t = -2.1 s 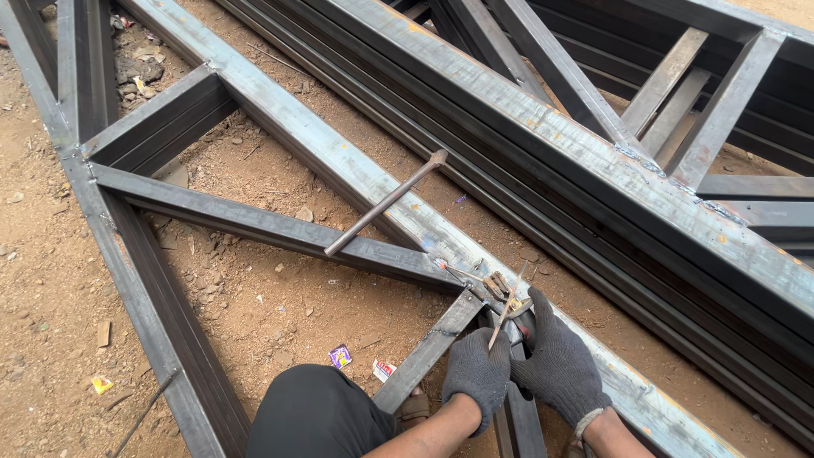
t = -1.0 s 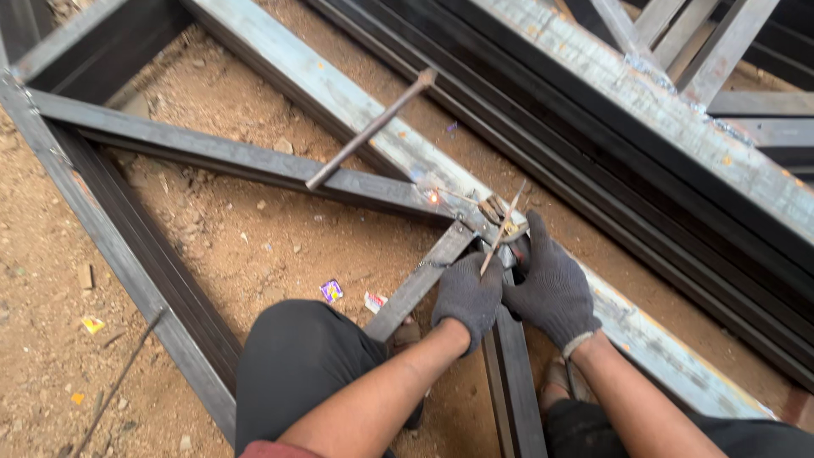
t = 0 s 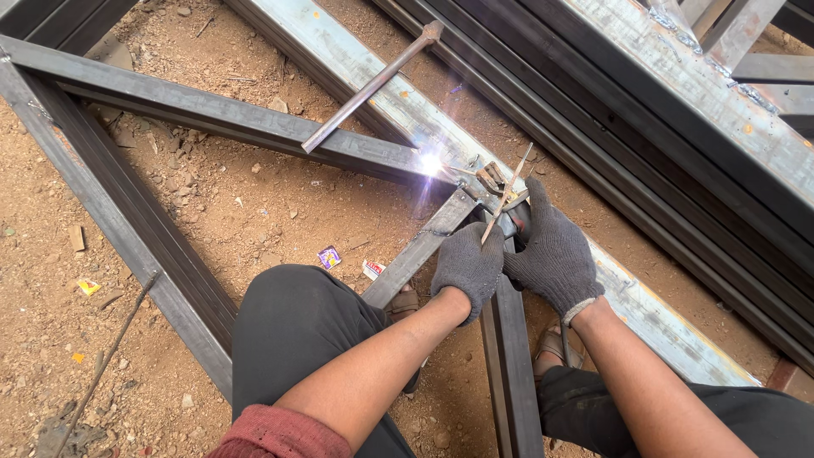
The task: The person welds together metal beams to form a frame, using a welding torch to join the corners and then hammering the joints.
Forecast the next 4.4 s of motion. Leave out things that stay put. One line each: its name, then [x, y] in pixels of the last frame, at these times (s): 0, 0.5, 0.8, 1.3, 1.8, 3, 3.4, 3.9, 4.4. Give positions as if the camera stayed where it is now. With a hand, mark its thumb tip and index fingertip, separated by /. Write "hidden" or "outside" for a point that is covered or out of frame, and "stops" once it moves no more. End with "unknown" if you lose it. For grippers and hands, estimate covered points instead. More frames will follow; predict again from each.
right hand: [487, 248]/[533, 179] [489, 239]/[539, 177] [487, 245]/[534, 177] [488, 248]/[536, 178] [490, 233]/[540, 171] [487, 236]/[535, 168] [489, 236]/[534, 171] [490, 225]/[539, 169] [485, 241]/[534, 171]

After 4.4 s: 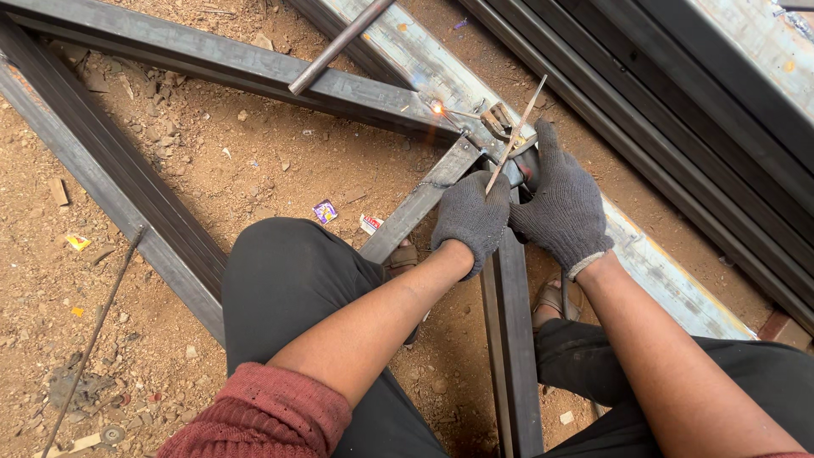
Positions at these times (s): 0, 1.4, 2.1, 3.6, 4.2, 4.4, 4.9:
welding electrode holder: [521, 153] [519, 153] [536, 196] [531, 149] stops
bunch of spare welding rods: [509, 149] [507, 149] [529, 165] [504, 171] stops
left hand: [503, 176]/[501, 195] [501, 176]/[499, 198] [525, 182]/[520, 193] [524, 185]/[518, 214] [521, 185]/[514, 208] [523, 183]/[517, 197] [523, 186]/[517, 200]
right hand: [489, 198]/[545, 119] [491, 195]/[542, 121] [537, 155]/[525, 164] [508, 189]/[558, 113] [504, 182]/[555, 118] [507, 186]/[566, 110] [508, 192]/[556, 116]

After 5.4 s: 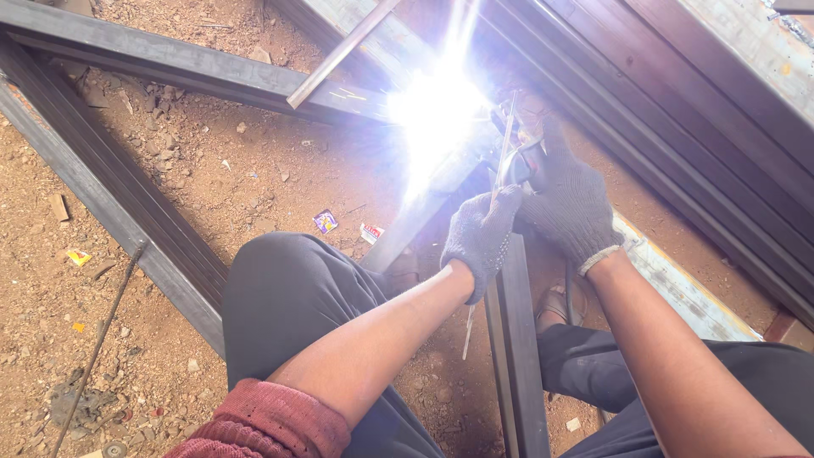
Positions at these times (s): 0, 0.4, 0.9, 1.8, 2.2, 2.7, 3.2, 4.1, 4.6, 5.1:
welding electrode holder: [527, 154] [531, 152] [525, 155] [524, 154] [523, 156] [522, 155] [522, 155] [522, 150] [536, 140] [529, 149]
bunch of spare welding rods: [500, 177] [501, 179] [498, 177] [498, 177] [499, 178] [497, 179] [498, 179] [495, 180] [539, 203] [534, 205]
left hand: [513, 193]/[513, 215] [522, 188]/[514, 205] [518, 190]/[513, 207] [516, 191]/[513, 213] [518, 191]/[513, 225] [517, 189]/[511, 214] [517, 190]/[512, 208] [518, 186]/[511, 213] [544, 209]/[533, 171] [532, 211]/[532, 195]
right hand: [498, 197]/[528, 141] [500, 189]/[559, 113] [504, 194]/[549, 123] [505, 193]/[549, 120] [500, 193]/[547, 122] [501, 186]/[551, 113] [498, 195]/[547, 121] [497, 189]/[550, 114] [517, 166]/[571, 93] [508, 165]/[547, 109]

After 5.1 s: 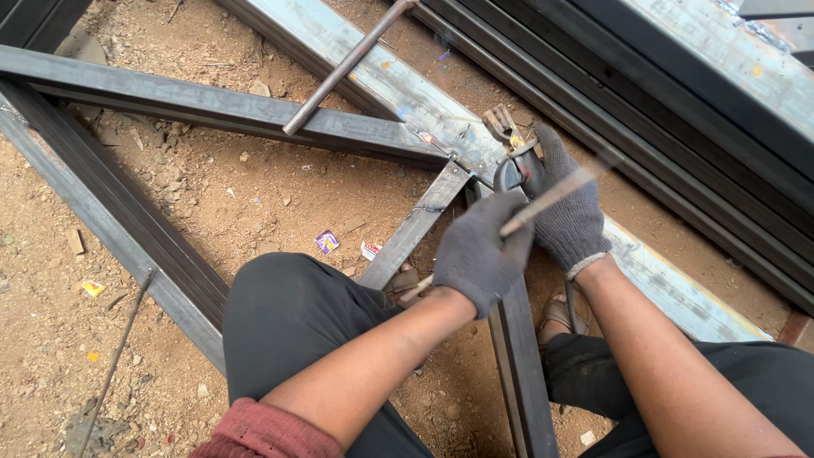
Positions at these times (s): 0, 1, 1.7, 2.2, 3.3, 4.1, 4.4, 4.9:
welding electrode holder: [521, 159] [504, 166] stops
bunch of spare welding rods: [528, 214] [513, 215] stops
right hand: [502, 176]/[537, 119] [508, 187]/[522, 134] stops

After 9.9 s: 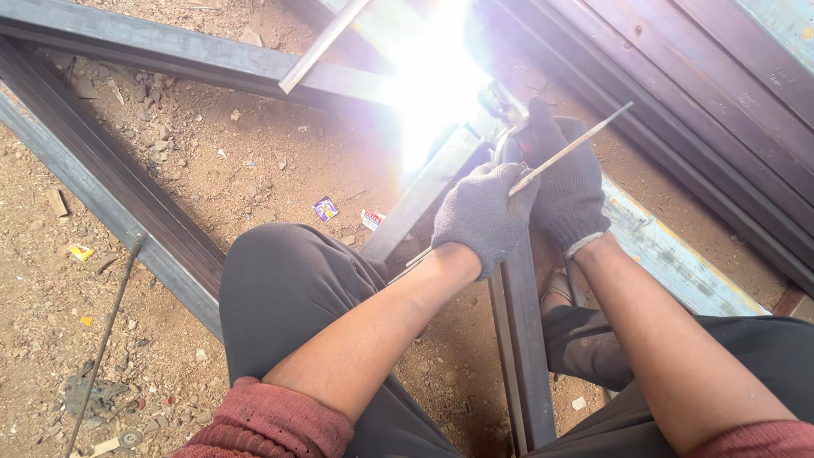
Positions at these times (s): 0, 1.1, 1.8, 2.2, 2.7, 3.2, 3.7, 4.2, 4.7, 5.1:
welding electrode holder: [514, 134] [516, 132] [654, 135] [561, 95] [494, 113] [495, 125] [492, 121] [494, 123] [496, 115] [491, 120]
bunch of spare welding rods: [521, 184] [522, 183] [535, 159] [523, 167] [460, 173] [493, 180] [492, 175] stops
left hand: [533, 178]/[523, 184] [535, 176]/[526, 180] [542, 167]/[539, 153] [532, 182]/[525, 180] [473, 183]/[466, 164] [497, 189]/[499, 162] [491, 186]/[494, 161] stops
right hand: [513, 153]/[529, 109] [515, 154]/[533, 94] [684, 85]/[644, 109] [522, 181]/[599, 88] [462, 185]/[517, 105] [473, 193]/[521, 118] [478, 191]/[520, 121] [474, 193]/[522, 120] [476, 192]/[526, 113] [476, 194]/[519, 116]

